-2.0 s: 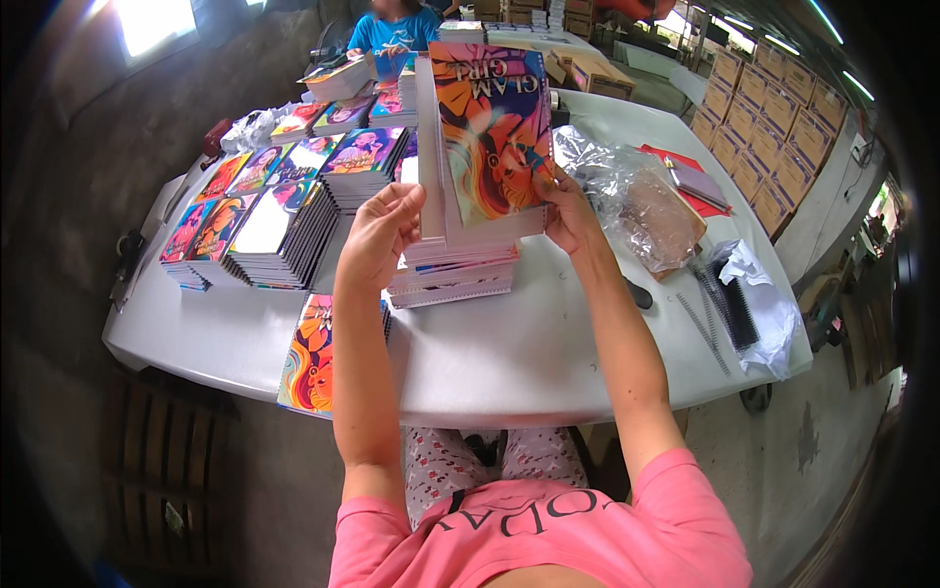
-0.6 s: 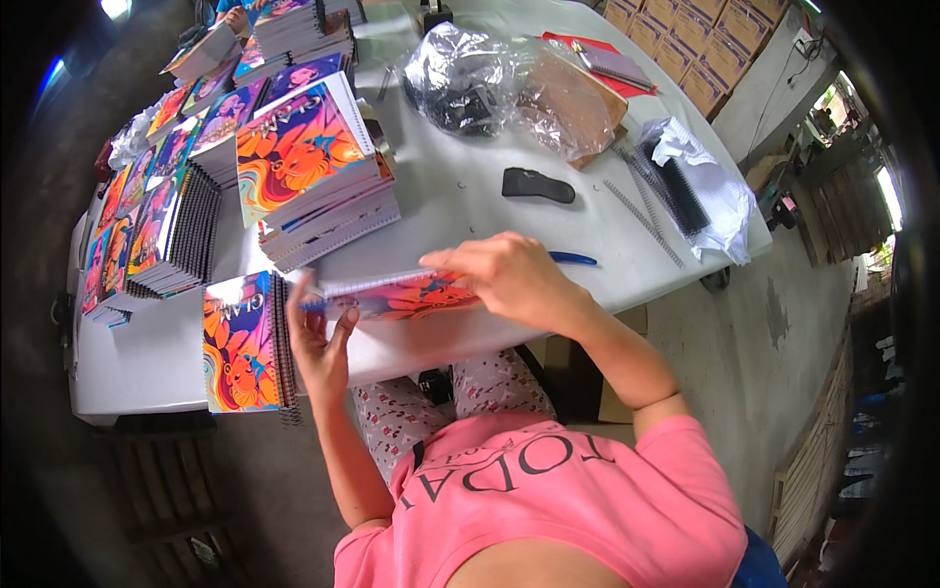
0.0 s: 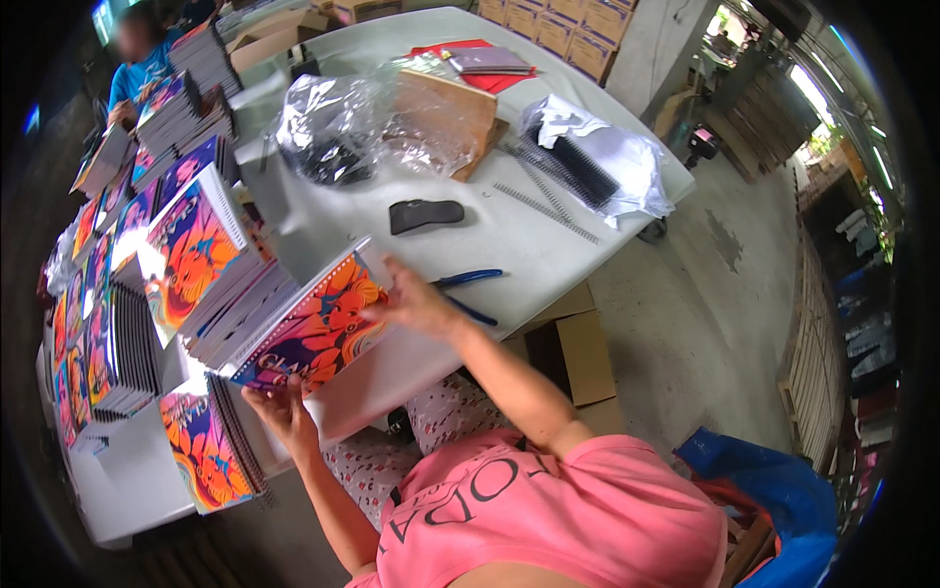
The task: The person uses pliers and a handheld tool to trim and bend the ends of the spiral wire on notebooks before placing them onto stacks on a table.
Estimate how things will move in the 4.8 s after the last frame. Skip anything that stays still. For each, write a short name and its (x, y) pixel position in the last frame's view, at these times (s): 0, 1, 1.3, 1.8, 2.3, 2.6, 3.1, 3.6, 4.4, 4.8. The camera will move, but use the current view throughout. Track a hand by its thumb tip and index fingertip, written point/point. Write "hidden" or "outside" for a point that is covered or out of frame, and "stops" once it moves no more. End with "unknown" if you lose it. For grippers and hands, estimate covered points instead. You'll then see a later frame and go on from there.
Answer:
Glam Girl notebook: (311, 326) (339, 356) (327, 368) (326, 370) (322, 367) (319, 367) (318, 364) (322, 365) (323, 358) (316, 362)
black rubber pad tool: (426, 216) (426, 216) (426, 216) (426, 216) (426, 216) (426, 216) (426, 216) (411, 219) (395, 306) (393, 318)
black spiral wire coil: (546, 213) (546, 213) (549, 216) (479, 228) (440, 287) (452, 307) (445, 318) (425, 327) (427, 323) (456, 329)
left hand: (292, 383)/(261, 374) (339, 345)/(323, 341) (373, 349)/(356, 317) (415, 321)/(366, 321) (415, 322)/(368, 320) (418, 319)/(360, 313) (414, 326)/(355, 309) (389, 345)/(337, 335) (392, 347)/(335, 347) (392, 345)/(334, 344)
right hand: (359, 314)/(362, 254) (459, 244)/(458, 214) (515, 205)/(521, 196) (469, 229)/(447, 212) (429, 299)/(415, 289) (444, 327)/(431, 319) (423, 308)/(418, 299) (446, 230)/(417, 220) (418, 305)/(403, 299) (407, 308)/(397, 304)

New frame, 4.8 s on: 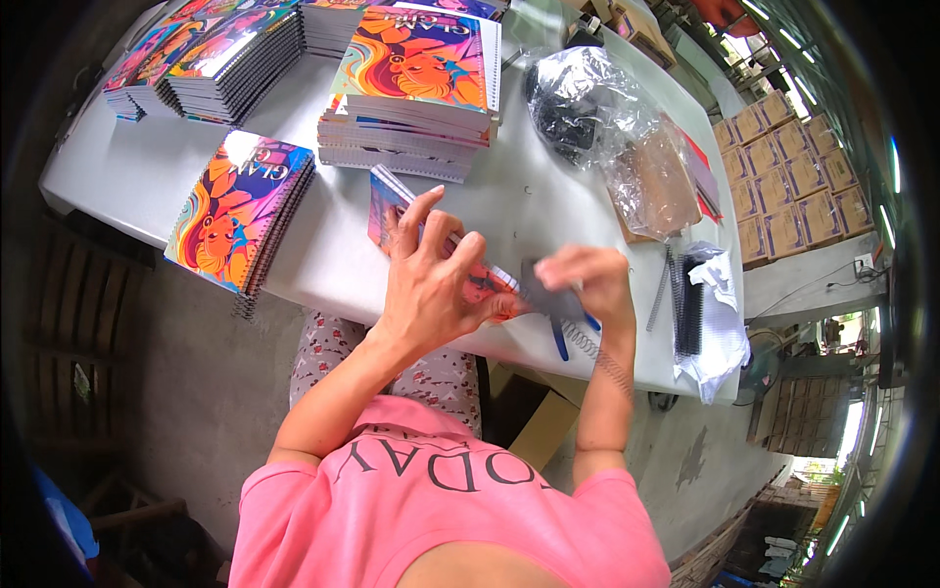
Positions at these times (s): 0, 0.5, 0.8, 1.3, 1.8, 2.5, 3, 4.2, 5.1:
Glam Girl notebook: (441, 253) (470, 277) (458, 267) (471, 288) (476, 294) (433, 231) (452, 233) (213, 200) (237, 214)
black rubber pad tool: (551, 293) (556, 238) (516, 282) (477, 233) (453, 256) (591, 248) stops
blue-handled pliers: (566, 331) (566, 331) (566, 331) (566, 331) (566, 331) (560, 308) (448, 320) (557, 314) (557, 314)
black spiral wire coil: (590, 348) (567, 310) (540, 321) (522, 298) (503, 299) (452, 215) (476, 211) (174, 185) (208, 187)
left hand: (512, 305)/(475, 258) (488, 272)/(441, 218) (470, 269)/(434, 219) (470, 278)/(421, 221) (459, 276)/(392, 203) (406, 243)/(396, 217) (413, 271)/(423, 233) (156, 246)/(148, 229) (168, 242)/(185, 222)
right hand: (556, 294)/(552, 284) (559, 254)/(550, 238) (524, 270)/(515, 263) (517, 257)/(512, 250) (474, 249)/(459, 223) (553, 316)/(573, 291) (439, 339)/(444, 291) (271, 141)/(291, 111) (260, 150)/(294, 150)

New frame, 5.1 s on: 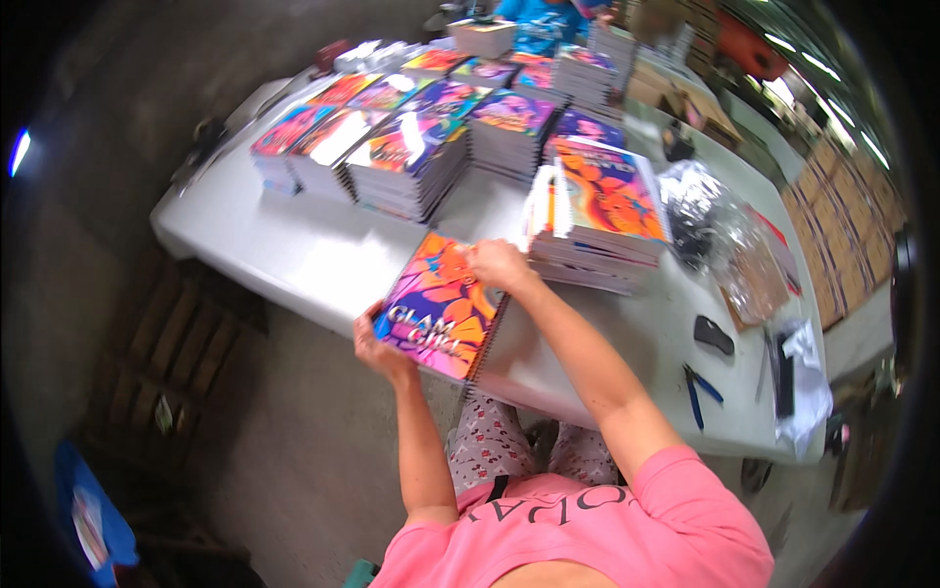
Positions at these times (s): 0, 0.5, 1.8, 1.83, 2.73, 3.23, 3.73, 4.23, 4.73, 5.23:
Glam Girl notebook: (608, 191) (606, 190) (631, 359) (630, 360) (621, 341) (620, 338) (620, 337) (617, 341) (620, 339) (625, 338)
black spiral wire coil: (762, 372) (762, 372) (762, 372) (762, 372) (768, 384) (716, 366) (715, 376) (715, 382) (716, 381) (713, 395)
left hand: (359, 319)/(376, 304) (575, 199)/(532, 183) (647, 365)/(673, 339) (645, 367)/(672, 343) (676, 374)/(681, 346) (678, 375)/(687, 343) (679, 370)/(691, 334) (685, 375)/(690, 333) (689, 377)/(690, 333) (684, 374)/(686, 324)
right hand: (457, 250)/(481, 255) (648, 186)/(638, 206) (708, 380)/(717, 341) (727, 370)/(737, 335) (770, 370)/(762, 353) (708, 367)/(709, 350) (698, 384)/(704, 370) (713, 367)/(703, 368) (702, 383)/(708, 369) (709, 369)/(705, 358)

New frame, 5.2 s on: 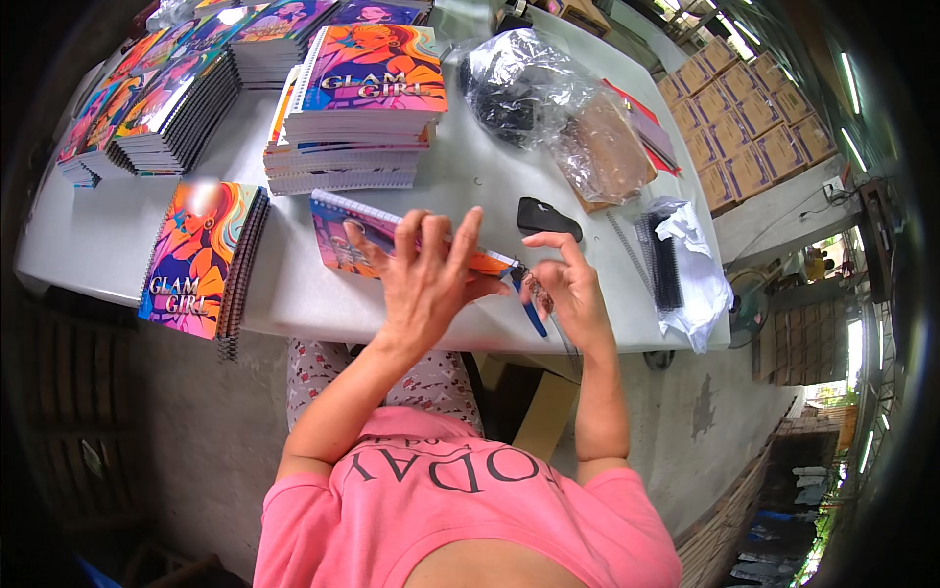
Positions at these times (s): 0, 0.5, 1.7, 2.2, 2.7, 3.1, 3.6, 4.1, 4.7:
Glam Girl notebook: (397, 244) (403, 250) (391, 260) (432, 276) (437, 282) (438, 285) (441, 281) (422, 257) (428, 289)
black rubber pad tool: (548, 220) (536, 215) (493, 270) (518, 236) (483, 265) (495, 269) (423, 222) (560, 152) (680, 194)
black spiral wire coil: (542, 300) (549, 311) (551, 349) (534, 323) (514, 315) (470, 296) (452, 257) (430, 226) (457, 283)
left hand: (494, 277)/(476, 214) (463, 285)/(443, 249) (486, 311)/(438, 210) (448, 273)/(385, 228) (441, 268)/(382, 212) (433, 265)/(376, 203) (428, 261)/(362, 203) (388, 247)/(350, 235) (383, 254)/(360, 212)
right hand: (522, 270)/(520, 254) (550, 235)/(535, 218) (509, 272)/(491, 261) (490, 265)/(474, 248) (464, 245)/(447, 230) (463, 249)/(448, 230) (438, 227)/(414, 208) (504, 226)/(525, 188) (635, 230)/(643, 172)

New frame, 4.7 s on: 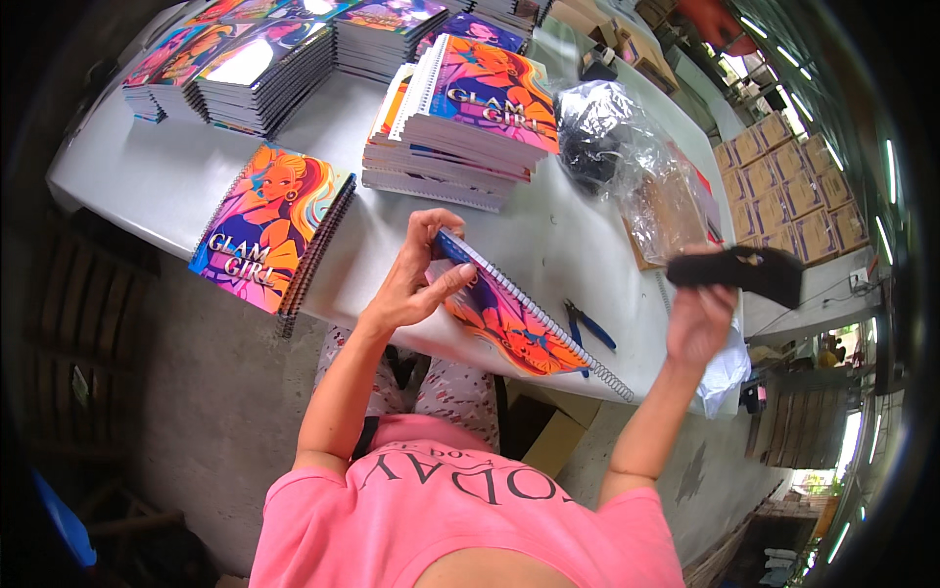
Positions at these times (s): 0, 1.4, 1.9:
Glam Girl notebook: (507, 313) (510, 315) (520, 245)
black rubber pad tool: (734, 273) (616, 266) (621, 276)
blue-handled pliers: (586, 331) (586, 331) (599, 315)
black spiral wire coil: (540, 315) (532, 305) (534, 248)
left hand: (472, 271)/(458, 226) (467, 248)/(453, 245) (479, 267)/(495, 240)
right hand: (694, 298)/(710, 249) (614, 287)/(628, 268) (578, 326)/(597, 298)

